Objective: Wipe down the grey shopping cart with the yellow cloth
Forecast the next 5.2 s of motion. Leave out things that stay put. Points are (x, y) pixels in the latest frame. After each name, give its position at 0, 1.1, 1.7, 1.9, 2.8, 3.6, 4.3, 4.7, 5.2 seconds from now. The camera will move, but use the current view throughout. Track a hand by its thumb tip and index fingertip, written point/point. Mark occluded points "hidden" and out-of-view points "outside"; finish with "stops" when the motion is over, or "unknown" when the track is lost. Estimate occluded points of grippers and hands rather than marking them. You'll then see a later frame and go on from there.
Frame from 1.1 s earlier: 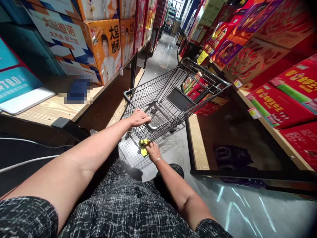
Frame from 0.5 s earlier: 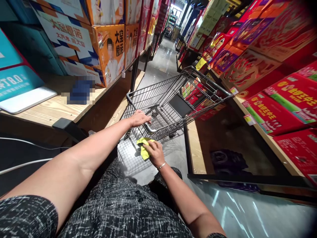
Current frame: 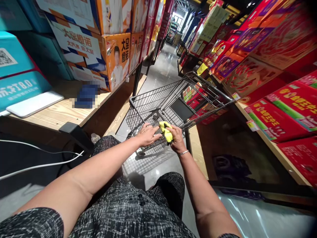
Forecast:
yellow cloth: (166, 132) (145, 149) (163, 135) (151, 145) (151, 129) (158, 125) (169, 132) (154, 144) (192, 132)
grey wire shopping cart: (174, 109) (177, 113) (178, 114) (179, 115) (181, 116) (179, 117) stops
left hand: (162, 136)/(159, 130) (151, 132)/(150, 136) (146, 130)/(142, 133) (145, 130)/(141, 132) (143, 133)/(147, 127) (140, 116)/(136, 120) (142, 114)/(142, 113) (154, 120)/(155, 121) (151, 125)/(153, 117)
right hand: (169, 136)/(166, 129) (148, 151)/(144, 149) (163, 137)/(161, 133) (155, 147)/(151, 145) (155, 130)/(148, 124) (158, 130)/(156, 127) (170, 135)/(167, 131) (153, 147)/(151, 146) (192, 136)/(190, 132)

